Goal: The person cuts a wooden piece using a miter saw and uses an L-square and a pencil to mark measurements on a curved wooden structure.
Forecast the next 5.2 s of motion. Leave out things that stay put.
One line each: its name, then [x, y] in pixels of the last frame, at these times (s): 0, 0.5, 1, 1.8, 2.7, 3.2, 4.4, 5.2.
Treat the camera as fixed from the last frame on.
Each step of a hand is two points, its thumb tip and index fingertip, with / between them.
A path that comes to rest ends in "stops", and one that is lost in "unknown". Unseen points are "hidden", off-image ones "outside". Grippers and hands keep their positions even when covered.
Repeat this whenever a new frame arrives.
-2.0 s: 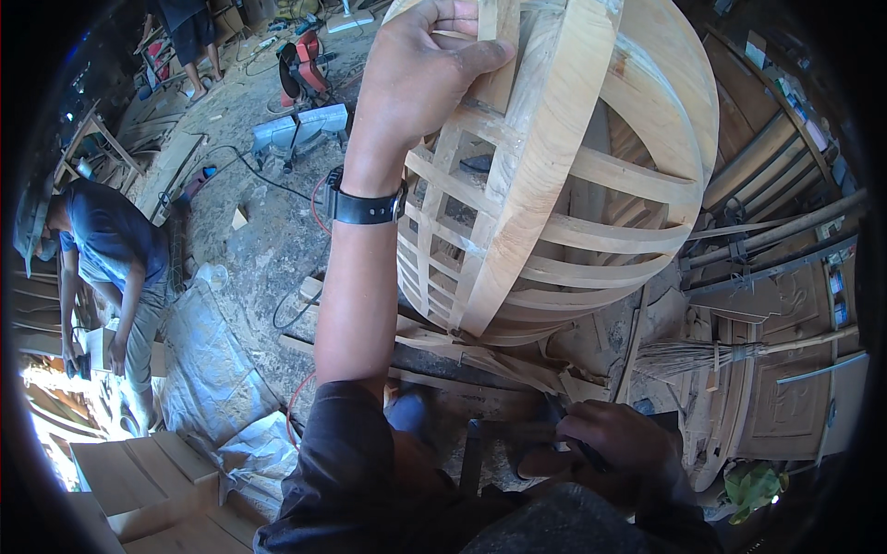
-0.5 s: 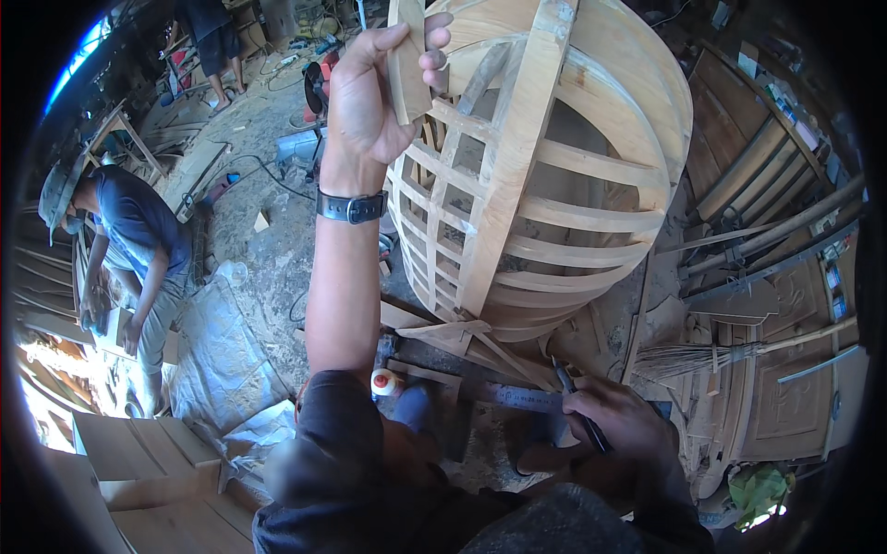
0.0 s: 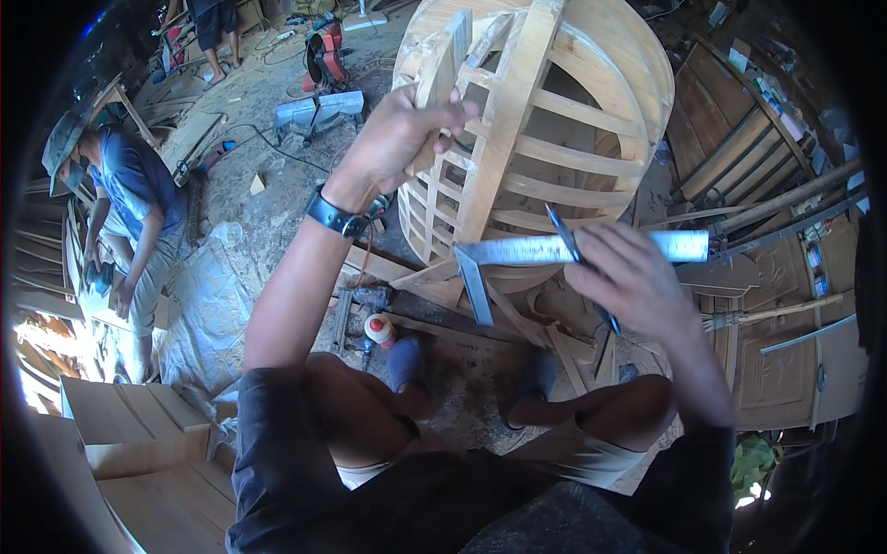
short wooden slat: [441, 86] [463, 98] [442, 110] [451, 99] [455, 98] [455, 95] [454, 98] [416, 85]
metal L-square: [547, 249] [523, 113] [482, 90] [474, 106] [475, 107] [473, 107] [474, 105] [459, 137]
black pen: [581, 266] [557, 118] [516, 204] [478, 221] [483, 220] [484, 219] [483, 218] [489, 234]
left hand: [471, 105]/[465, 106] [491, 148]/[478, 139] [476, 118]/[467, 115] [472, 133]/[461, 120] [469, 135]/[459, 110] [466, 133]/[456, 115] [466, 134]/[456, 116] [420, 88]/[449, 104]
right hand: [583, 275]/[580, 267] [562, 120]/[539, 110] [488, 212]/[494, 190] [447, 229]/[455, 215] [448, 233]/[465, 218] [448, 233]/[466, 217] [445, 234]/[467, 217] [450, 250]/[468, 245]

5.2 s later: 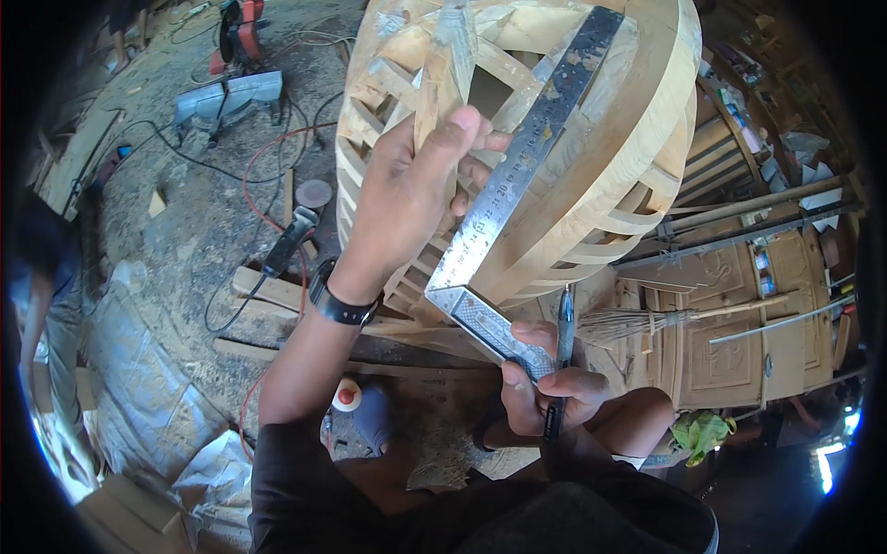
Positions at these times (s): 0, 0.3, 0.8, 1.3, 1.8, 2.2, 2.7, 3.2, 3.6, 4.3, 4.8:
short wooden slat: [443, 90] [467, 169] [724, 287] [627, 392] [598, 356] [578, 344] [578, 341] [572, 346] [586, 350] [575, 341] [587, 333]
metal L-square: [502, 191] [552, 282] [613, 501] [635, 434] [618, 383] [623, 386] [614, 380] [612, 381] [620, 384] [613, 380] [612, 374]
black pen: [561, 360] [618, 449] [664, 483] [651, 423] [639, 391] [641, 393] [636, 388] [632, 389] [641, 395] [638, 393] [631, 386]
left hand: [466, 104]/[486, 131] [414, 95]/[533, 155] [741, 294]/[726, 276] [677, 357]/[664, 330] [620, 352]/[627, 269] [569, 359]/[591, 274] [583, 347]/[598, 263] [578, 360]/[587, 264] [620, 348]/[593, 267] [606, 334]/[583, 262] [632, 334]/[606, 271]
right hand: [497, 373]/[540, 382] [571, 463]/[611, 464] [634, 503]/[660, 491] [615, 445]/[649, 419] [612, 406]/[634, 379] [615, 405]/[638, 384] [609, 402]/[632, 379] [606, 402]/[628, 382] [616, 407]/[640, 387] [613, 406]/[636, 383] [604, 402]/[625, 377]

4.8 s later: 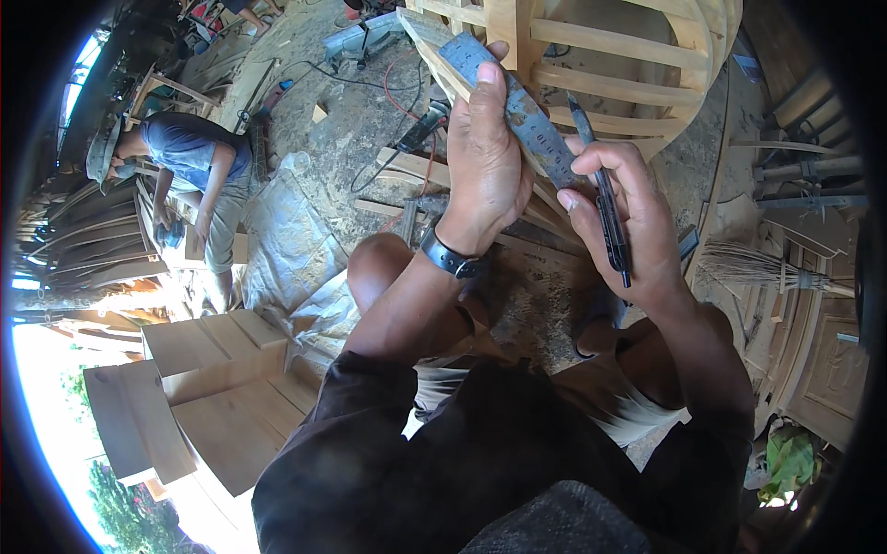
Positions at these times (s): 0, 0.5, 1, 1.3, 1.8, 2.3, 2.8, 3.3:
short wooden slat: [457, 80] [461, 89] [463, 91] [357, 107] [249, 337] [254, 421] [249, 443] [211, 311]
metal L-square: [543, 144] [548, 157] [588, 130] [617, 121] [555, 96] [451, 205] [606, 270] hidden
black pen: [603, 187] [598, 188] [640, 180] [668, 171] [630, 144] [496, 209] [498, 178] [501, 135]
left hand: [478, 67]/[510, 49] [471, 68]/[503, 49] [409, 63]/[486, 41] [278, 93]/[377, 35] [229, 332]/[242, 316] [255, 415]/[254, 404] [255, 442]/[251, 427] [217, 324]/[221, 312]
right hand: [564, 196]/[579, 162] [562, 198]/[573, 164] [599, 181]/[618, 146] [633, 170]/[643, 137] [567, 114]/[577, 88] [473, 213]/[474, 205] [534, 253]/[535, 240] [481, 135]/[474, 127]

